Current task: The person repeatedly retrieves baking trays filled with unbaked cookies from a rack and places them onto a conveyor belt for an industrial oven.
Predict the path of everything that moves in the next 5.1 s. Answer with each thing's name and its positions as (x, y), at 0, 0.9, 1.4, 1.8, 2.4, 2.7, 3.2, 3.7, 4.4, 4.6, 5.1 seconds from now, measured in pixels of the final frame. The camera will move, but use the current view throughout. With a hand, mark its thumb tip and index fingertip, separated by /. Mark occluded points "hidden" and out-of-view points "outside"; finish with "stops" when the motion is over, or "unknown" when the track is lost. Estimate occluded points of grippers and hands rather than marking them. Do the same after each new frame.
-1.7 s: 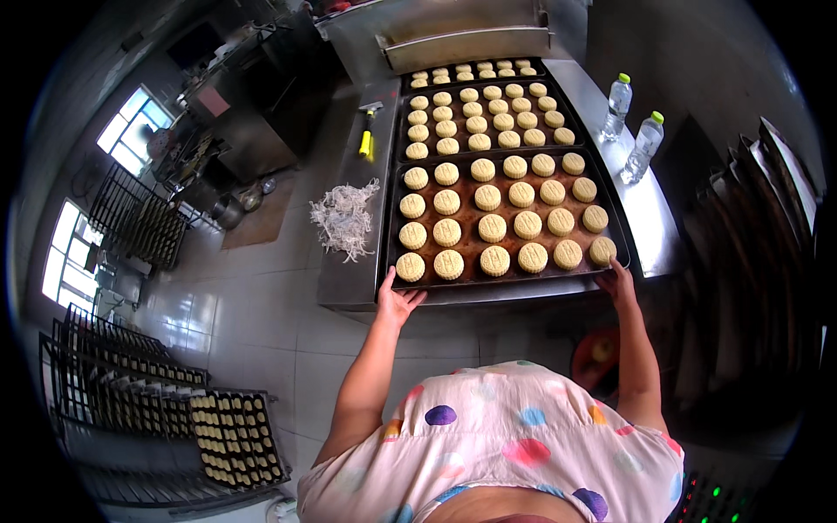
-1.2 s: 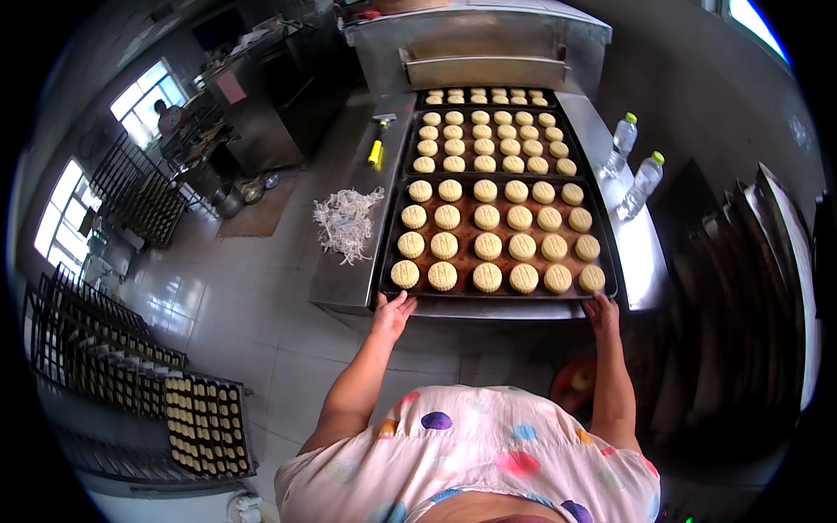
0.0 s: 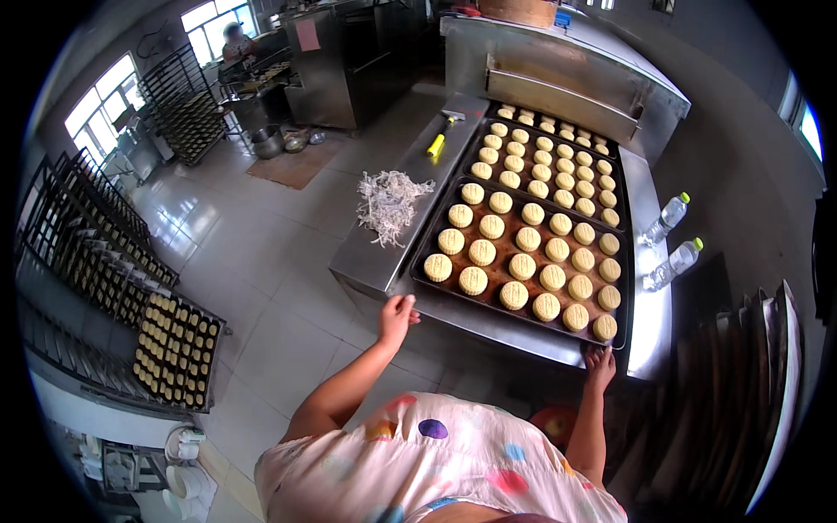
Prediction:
left hand: (409, 297)/(410, 301) (354, 252)/(346, 279) (350, 259)/(339, 285) stops
right hand: (611, 347)/(604, 346) (659, 362)/(655, 376) (652, 368)/(643, 385) (647, 370)/(650, 381) (649, 379)/(656, 387) (653, 371)/(651, 383) (647, 376)/(648, 385) (651, 372)/(652, 386) stops

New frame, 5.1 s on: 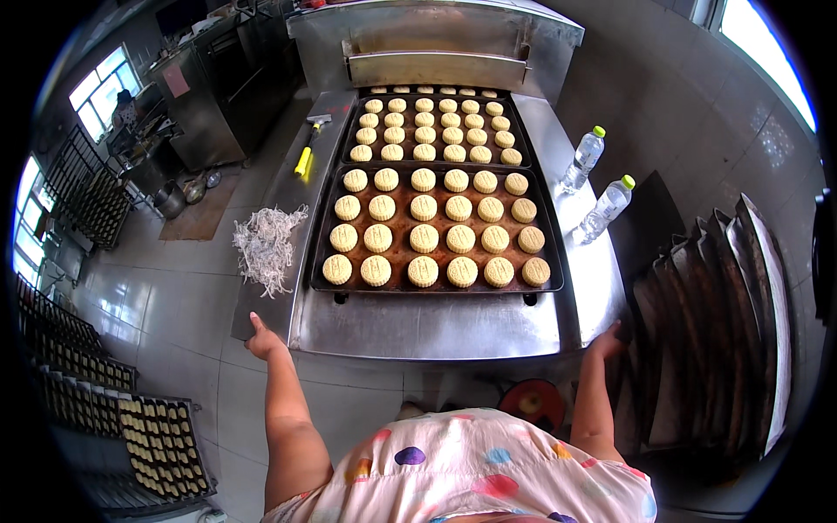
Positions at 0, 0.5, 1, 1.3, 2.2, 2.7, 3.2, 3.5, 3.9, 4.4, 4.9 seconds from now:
left hand: (254, 313)/(255, 337) (254, 313)/(255, 337) (255, 313)/(256, 337) (254, 314)/(256, 338) (256, 314)/(255, 339) (260, 324)/(251, 336) (283, 473)/(290, 475) (253, 502)/(259, 501) (230, 507)/(238, 505) (195, 503)/(200, 501) (169, 484)/(171, 483)
right hand: (620, 321)/(626, 336) (620, 318)/(626, 338) (619, 319)/(628, 338) (618, 320)/(623, 334) (617, 320)/(621, 334) (577, 349)/(576, 353) (374, 414)/(375, 411) (287, 412)/(293, 409) (227, 403)/(233, 403) (168, 417)/(173, 417) (154, 413)/(154, 412)

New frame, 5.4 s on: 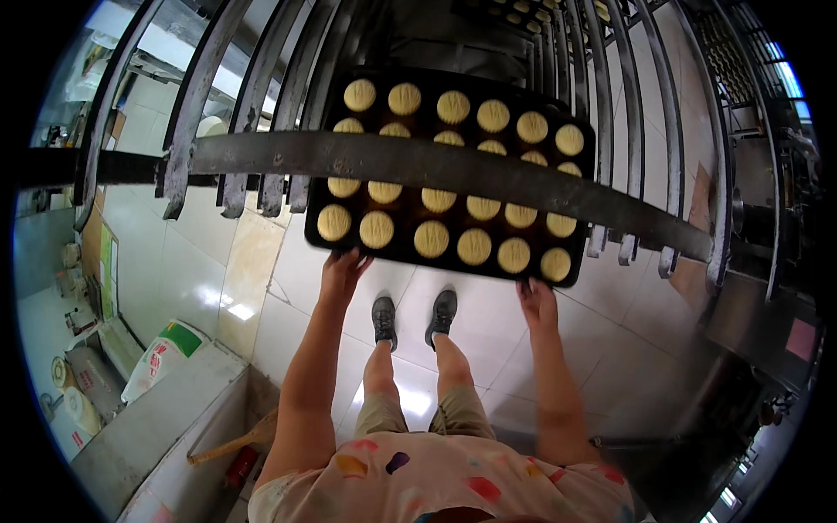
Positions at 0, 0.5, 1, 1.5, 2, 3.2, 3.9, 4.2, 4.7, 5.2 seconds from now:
dark baking tray of unbaked cookies: (451, 177) (454, 206) (440, 353) (463, 478) outside outside outside stops
left hand: (350, 250)/(352, 241) (311, 212)/(312, 230) (288, 331)/(301, 334) (340, 430)/(351, 406) outside outside outside stops
right hand: (539, 277)/(539, 273) (582, 262)/(564, 267) (554, 399)/(534, 405) outside outside outside stops

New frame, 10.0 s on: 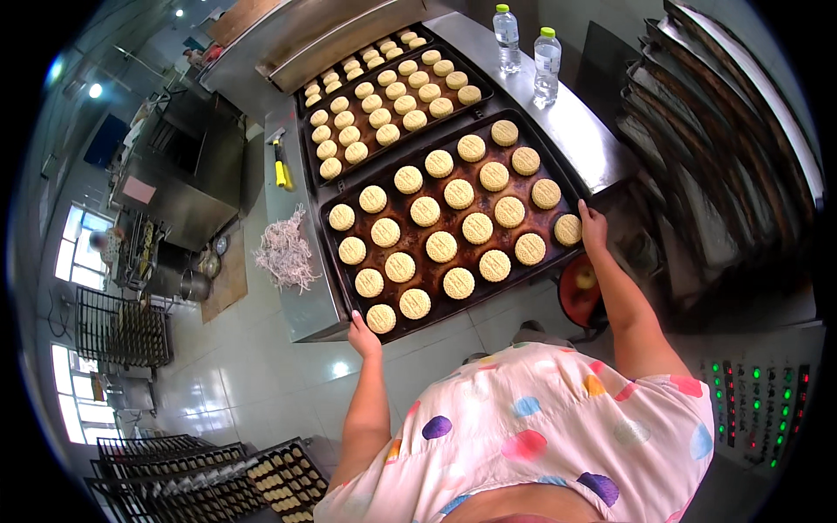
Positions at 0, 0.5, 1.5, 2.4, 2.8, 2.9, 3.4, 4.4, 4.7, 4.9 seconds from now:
dark baking tray of unbaked cookies: (451, 225) (453, 224) (449, 222) (446, 213) (441, 209) (441, 205) (443, 202) (429, 203) stops
left hand: (357, 311)/(364, 318) (356, 311)/(363, 316) (349, 324)/(366, 321) (380, 317)/(383, 315) (380, 308)/(382, 308) (380, 305)/(382, 306) (379, 302)/(384, 302) (435, 416)/(437, 422) (469, 404)/(467, 404) (462, 418)/(461, 422)
right hand: (583, 202)/(584, 211) (584, 202)/(584, 212) (586, 208)/(578, 217) (560, 229)/(557, 230) (556, 222)/(555, 223) (556, 221)/(554, 221) (554, 220)/(551, 220) (560, 266)/(555, 271) (548, 246)/(543, 251) (545, 239)/(539, 241)

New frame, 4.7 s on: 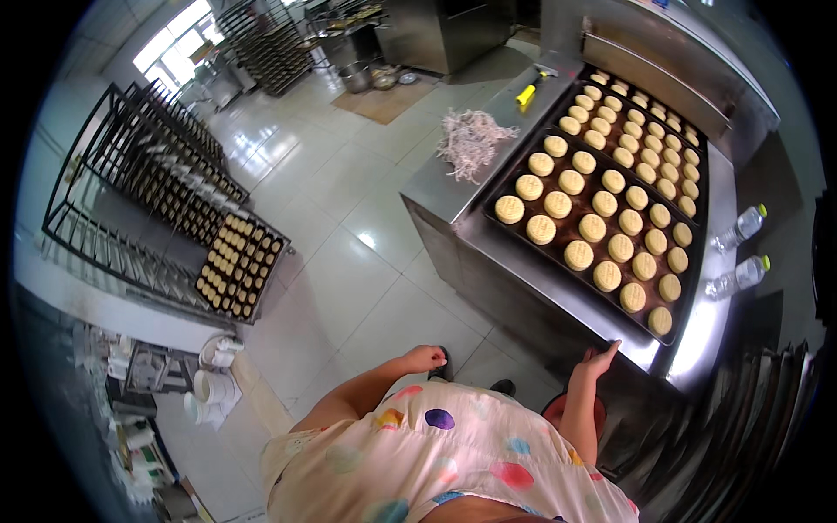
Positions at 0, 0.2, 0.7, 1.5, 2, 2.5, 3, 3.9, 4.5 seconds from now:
left hand: (443, 361)/(440, 361) (423, 364)/(417, 366) (372, 327)/(371, 333) (366, 336)/(364, 341) (358, 345)/(355, 349) (373, 330)/(370, 333) (370, 340)/(367, 344) stops
right hand: (620, 340)/(611, 340) (623, 334)/(615, 332) (628, 337)/(604, 351) (626, 339)/(602, 352) stops

